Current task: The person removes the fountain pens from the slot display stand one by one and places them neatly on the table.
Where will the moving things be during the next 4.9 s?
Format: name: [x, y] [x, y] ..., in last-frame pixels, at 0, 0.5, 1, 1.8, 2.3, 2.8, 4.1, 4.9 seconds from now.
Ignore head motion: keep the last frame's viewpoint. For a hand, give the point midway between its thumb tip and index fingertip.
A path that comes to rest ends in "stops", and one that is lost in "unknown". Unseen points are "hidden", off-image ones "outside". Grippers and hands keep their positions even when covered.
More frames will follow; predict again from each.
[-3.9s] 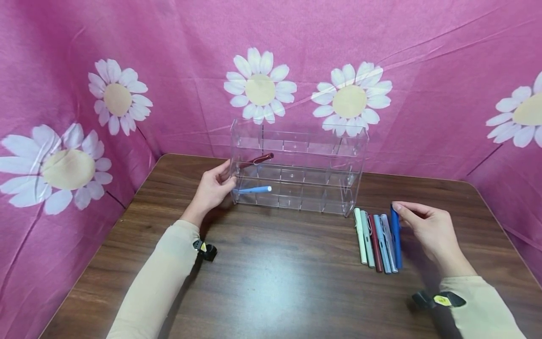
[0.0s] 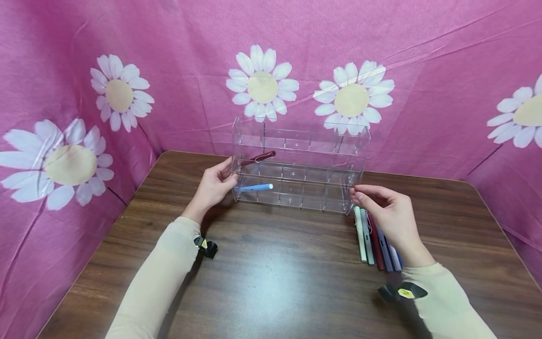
light blue fountain pen with white tip: [256, 187] [256, 187] [256, 187] [256, 187] [256, 187] [255, 188] [266, 185] [281, 179]
right hand: [363, 192] [339, 186] [316, 185] [288, 186] [281, 183] [273, 186] [288, 178] [306, 171]

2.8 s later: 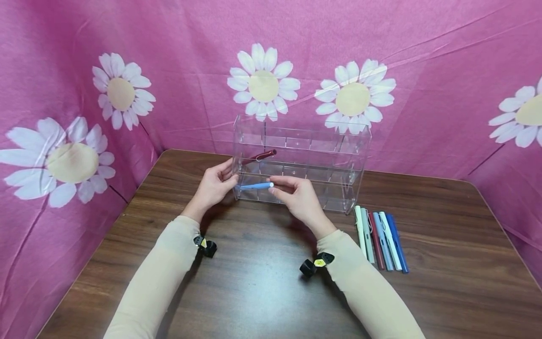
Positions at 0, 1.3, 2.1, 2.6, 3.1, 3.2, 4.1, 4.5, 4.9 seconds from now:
light blue fountain pen with white tip: [256, 186] [267, 184] [281, 178] [297, 175] [313, 176] [316, 177] [339, 195] [346, 203] [353, 208]
right hand: [274, 185] [289, 177] [307, 170] [326, 165] [343, 165] [347, 166] [367, 175] [369, 177] [373, 178]

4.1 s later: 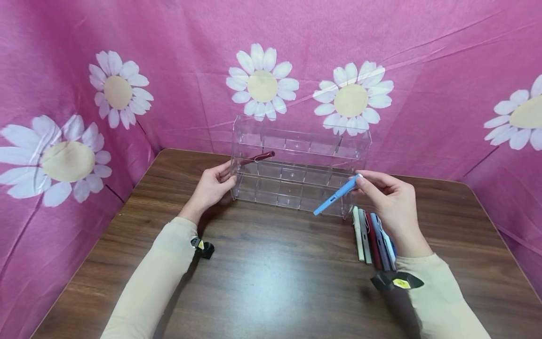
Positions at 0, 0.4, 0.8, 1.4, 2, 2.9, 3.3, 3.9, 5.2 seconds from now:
light blue fountain pen with white tip: [337, 196] [349, 202] [359, 208] [375, 213] [407, 227] [417, 241] [415, 246] [414, 244] [403, 237]
right hand: [365, 176] [367, 178] [371, 179] [382, 182] [395, 190] [404, 210] [405, 216] [407, 217] [413, 221]

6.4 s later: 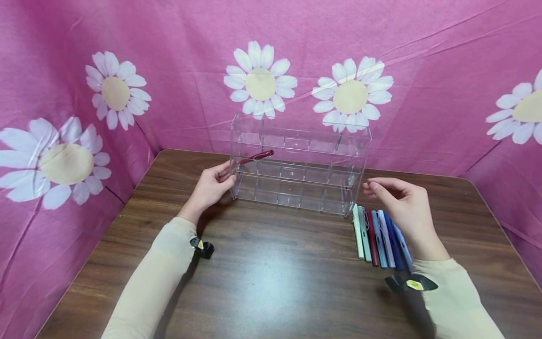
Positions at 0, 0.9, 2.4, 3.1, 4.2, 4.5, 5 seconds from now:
dark red fountain pen: [257, 156] [257, 156] [257, 156] [255, 157] [261, 155] [267, 154] [279, 152]
right hand: [377, 183] [330, 168] [278, 152] [273, 153] [281, 151] [290, 151] [304, 149]

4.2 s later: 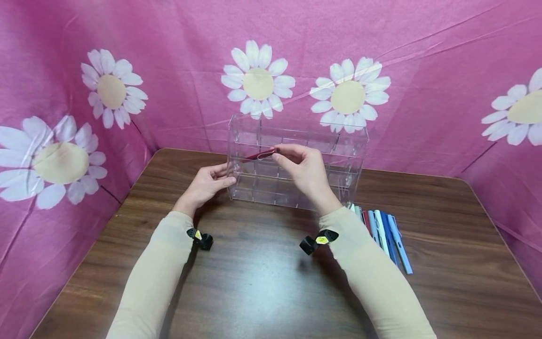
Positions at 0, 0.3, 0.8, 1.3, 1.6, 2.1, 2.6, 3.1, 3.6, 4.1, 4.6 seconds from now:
dark red fountain pen: [259, 154] [265, 154] [277, 152] [291, 151] [303, 153] [330, 169] [356, 187] [379, 206] [397, 223] [411, 236] [414, 244]
right hand: [279, 151] [287, 151] [302, 149] [318, 146] [332, 144] [357, 148] [381, 161] [400, 178] [411, 193] [416, 207] [415, 217]

